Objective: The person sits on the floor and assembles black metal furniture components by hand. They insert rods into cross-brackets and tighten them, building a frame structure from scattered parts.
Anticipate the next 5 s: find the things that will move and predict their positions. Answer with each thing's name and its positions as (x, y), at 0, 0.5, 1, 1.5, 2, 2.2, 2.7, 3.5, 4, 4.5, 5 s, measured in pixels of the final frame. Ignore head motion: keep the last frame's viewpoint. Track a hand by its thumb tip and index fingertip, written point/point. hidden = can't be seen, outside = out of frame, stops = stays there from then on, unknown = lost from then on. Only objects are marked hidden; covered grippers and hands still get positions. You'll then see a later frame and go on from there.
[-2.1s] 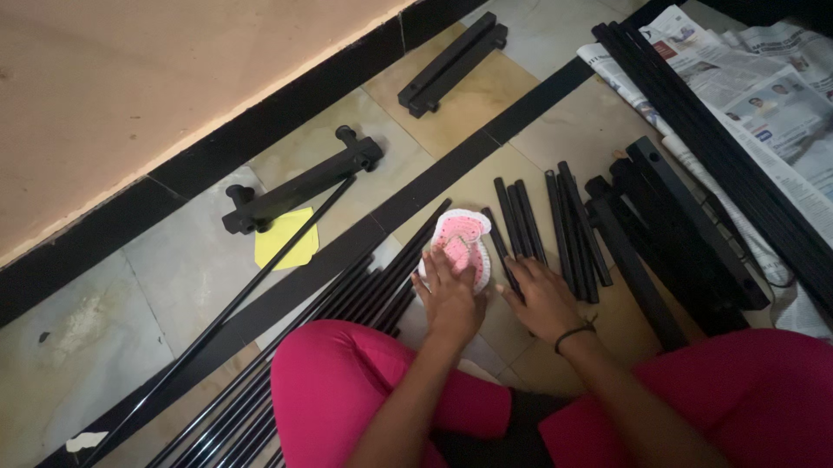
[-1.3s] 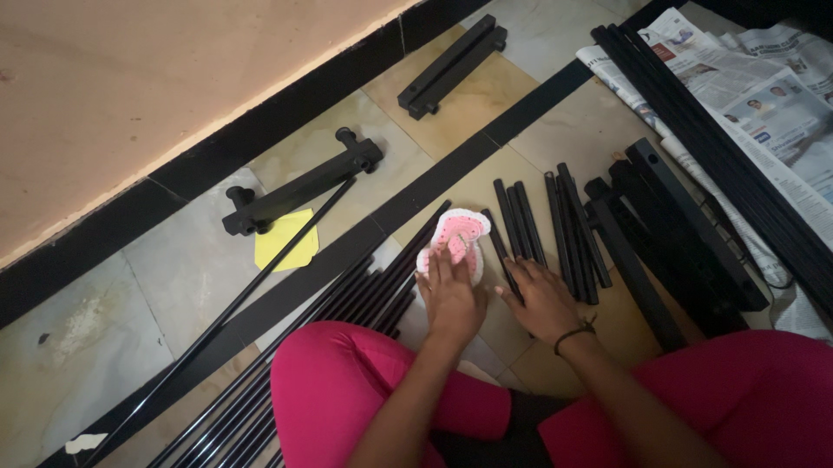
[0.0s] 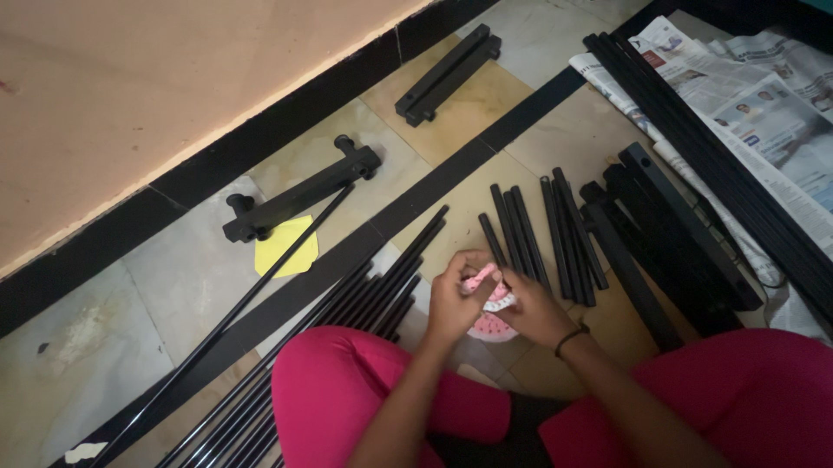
pink and white crocheted cloth: (491, 302) (509, 302) (531, 111) stops
black cross-bracket with two feet: (306, 199) (306, 199) (306, 199) (306, 199) (306, 199) (309, 185) (320, 191) (446, 246) (441, 225) (450, 218) (444, 219)
short black metal rod: (502, 270) (502, 270) (502, 270) (502, 270) (502, 270) (502, 270) (507, 264) (503, 285) (508, 261) (547, 223) (552, 234)
left hand: (495, 276)/(486, 255) (452, 246)/(453, 244) (460, 255)/(460, 254) (445, 257)/(439, 243) (314, 211)/(298, 183) (309, 208)/(287, 181) (309, 209)/(294, 194) (454, 253)/(439, 249) (453, 233)/(433, 229) (462, 237)/(450, 230) (452, 232)/(447, 239)
right hand: (493, 310)/(489, 277) (521, 268)/(521, 250) (550, 248)/(556, 229) (522, 265)/(517, 258) (514, 274)/(511, 268) (514, 270)/(511, 268) (511, 287)/(512, 272) (505, 301)/(516, 296) (516, 268)/(515, 278) (540, 240)/(532, 236) (534, 241)/(542, 233)

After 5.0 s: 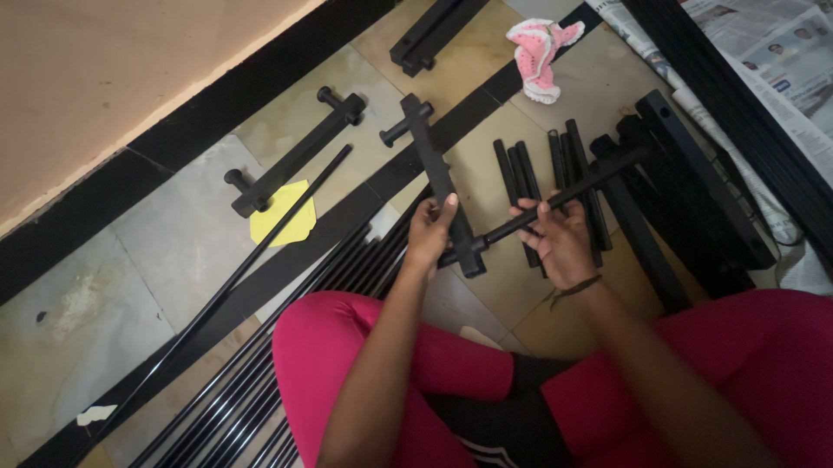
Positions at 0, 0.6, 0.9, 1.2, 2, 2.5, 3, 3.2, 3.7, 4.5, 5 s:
black cross-bracket with two feet: (441, 183) (434, 179) (433, 177) (434, 176) (431, 173) (441, 173) (438, 174) (440, 174) (435, 175) (426, 172) (426, 175)
short black metal rod: (562, 198) (566, 203) (566, 206) (532, 194) (558, 206) (569, 205) (581, 203) (576, 206) (573, 207) (557, 216) (553, 227)
left hand: (454, 196)/(449, 203) (454, 197)/(440, 200) (453, 195)/(438, 197) (452, 194)/(441, 197) (447, 188)/(442, 190) (451, 189)/(448, 191) (448, 187)/(449, 193) (451, 189)/(449, 197) (447, 187)/(444, 197) (445, 189)/(429, 187) (444, 191)/(425, 188)
right hand: (543, 204)/(552, 195) (538, 210)/(548, 202) (538, 209)/(545, 202) (529, 211)/(534, 200) (542, 206)/(539, 191) (589, 182)/(564, 200) (608, 185)/(573, 200) (591, 185)/(567, 199) (588, 188)/(568, 198) (562, 202)/(544, 211) (559, 213)/(540, 227)

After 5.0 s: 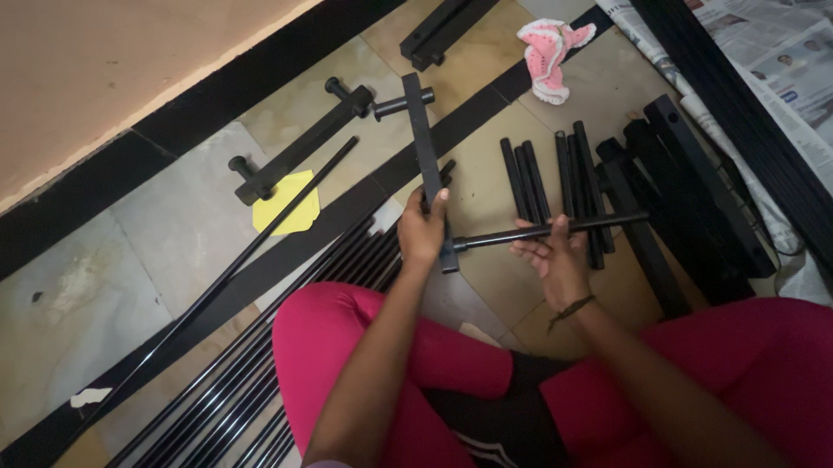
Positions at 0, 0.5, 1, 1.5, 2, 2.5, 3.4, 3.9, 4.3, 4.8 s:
black cross-bracket with two feet: (431, 173) (436, 167) (454, 171) (462, 191) (466, 189) (447, 187) (453, 189) (466, 187) (463, 186) (454, 166)
short black metal rod: (556, 229) (579, 208) (598, 204) (591, 210) (595, 207) (558, 230) (551, 254) (555, 268) (548, 271) (548, 253)
left hand: (448, 190)/(428, 186) (452, 188)/(440, 181) (472, 208)/(454, 178) (469, 208)/(449, 179) (456, 239)/(469, 268) (440, 217)/(450, 222) (436, 203)/(449, 215) (450, 210)/(455, 218) (447, 209)/(450, 217) (435, 203)/(441, 209)
right hand: (562, 215)/(543, 228) (552, 207)/(543, 211) (513, 224)/(506, 223) (503, 239)/(509, 226) (503, 232)/(510, 223) (482, 260)/(492, 267) (501, 251)/(517, 244) (500, 259)/(518, 260) (493, 254)/(513, 273) (496, 257)/(525, 258)

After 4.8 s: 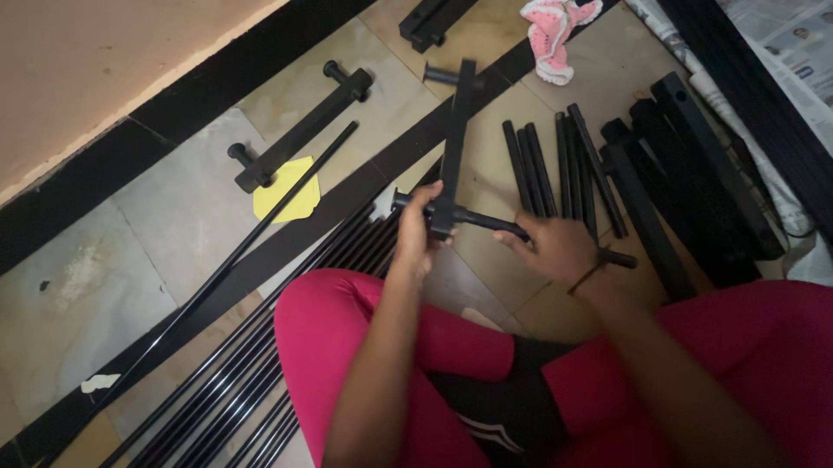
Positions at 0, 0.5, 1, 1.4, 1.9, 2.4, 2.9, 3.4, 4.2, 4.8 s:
black cross-bracket with two feet: (454, 148) (466, 139) (467, 137) (479, 143) (533, 211) (565, 215) (588, 184) (551, 251) (536, 307) (536, 307)
short black metal rod: (549, 238) (554, 236) (553, 245) (527, 262) (494, 320) (459, 311) (436, 200) (402, 211) (422, 217) (421, 220)
left hand: (435, 186)/(441, 192) (448, 180)/(454, 180) (440, 182)/(452, 179) (425, 183)/(469, 206) (458, 208)/(487, 235) (446, 184)/(491, 209) (487, 178)/(483, 159) (478, 187)/(467, 166) (487, 224)/(480, 202) (481, 221)/(457, 212)
right hand: (497, 241)/(526, 243) (499, 235)/(524, 230) (497, 239)/(515, 236) (494, 245)/(495, 258) (512, 236)/(516, 180) (518, 226)/(534, 196) (544, 183)/(572, 147) (511, 226)/(528, 206) (532, 191)/(515, 225) (531, 198)/(514, 236)

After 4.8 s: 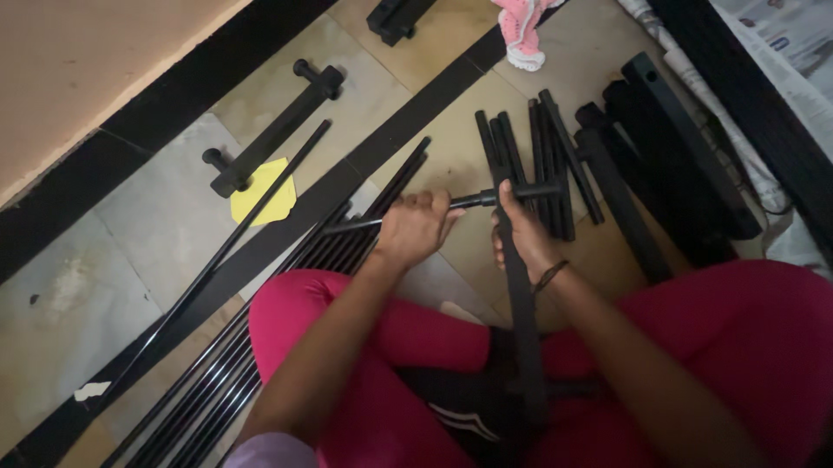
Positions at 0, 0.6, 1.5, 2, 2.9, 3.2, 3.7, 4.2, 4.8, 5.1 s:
black cross-bracket with two feet: (522, 294) (526, 298) (528, 307) (527, 313) (530, 306) (528, 315) (525, 309) (519, 310) (522, 303) (528, 303)
short black metal rod: (402, 216) (396, 225) (413, 230) (410, 199) (404, 216) (394, 203) (398, 226) (396, 220) (417, 219) (400, 211)
left hand: (462, 212)/(438, 205) (464, 210)/(438, 229) (452, 213)/(428, 248) (468, 217)/(441, 204) (466, 215)/(441, 218) (467, 214)/(442, 212) (460, 219)/(439, 240) (469, 224)/(446, 219) (457, 207)/(445, 237) (473, 208)/(449, 215)
right hand: (508, 185)/(496, 225) (504, 193)/(495, 233) (503, 200)/(492, 240) (513, 200)/(497, 241) (515, 197)/(504, 238) (506, 199)/(490, 241) (497, 202)/(489, 243) (506, 206)/(495, 246) (506, 198)/(493, 237) (515, 194)/(502, 234)

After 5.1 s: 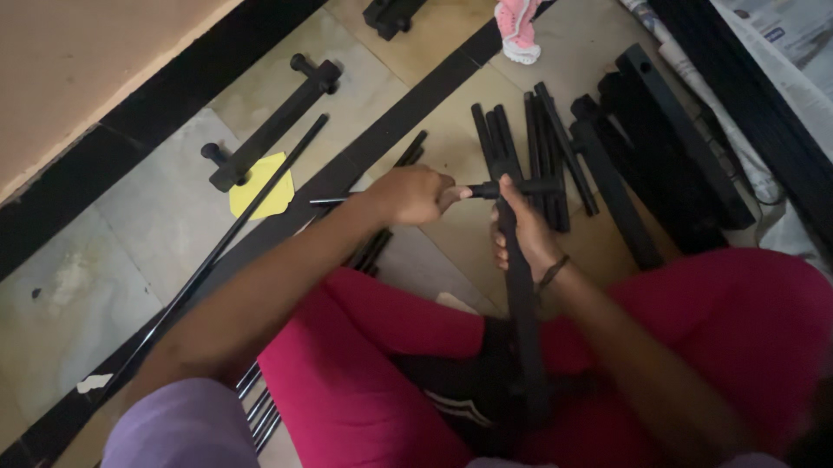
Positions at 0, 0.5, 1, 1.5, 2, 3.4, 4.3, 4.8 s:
black cross-bracket with two feet: (521, 287) (512, 291) (532, 243) (521, 233) (555, 238) (576, 217) (604, 209) (602, 209)
short black metal rod: (393, 196) (390, 178) (482, 107) (476, 108) (517, 68) (533, 77) (592, 59) (586, 59)
short black metal rod: (492, 165) (492, 165) (492, 165) (492, 165) (492, 165) (452, 171) (486, 176) (480, 178)
left hand: (465, 192)/(443, 201) (463, 190)/(443, 175) (478, 227)/(472, 212) (514, 236)/(521, 240) (505, 239)/(500, 243) (485, 224)/(477, 204) (502, 232)/(496, 202) (545, 219)/(546, 194)
right hand: (507, 179)/(495, 220) (507, 173)/(490, 216) (590, 137)/(550, 172) (573, 143)/(535, 169) (576, 173)/(564, 197) (583, 156)/(580, 177) (630, 143)/(620, 167) (628, 144)/(617, 166)

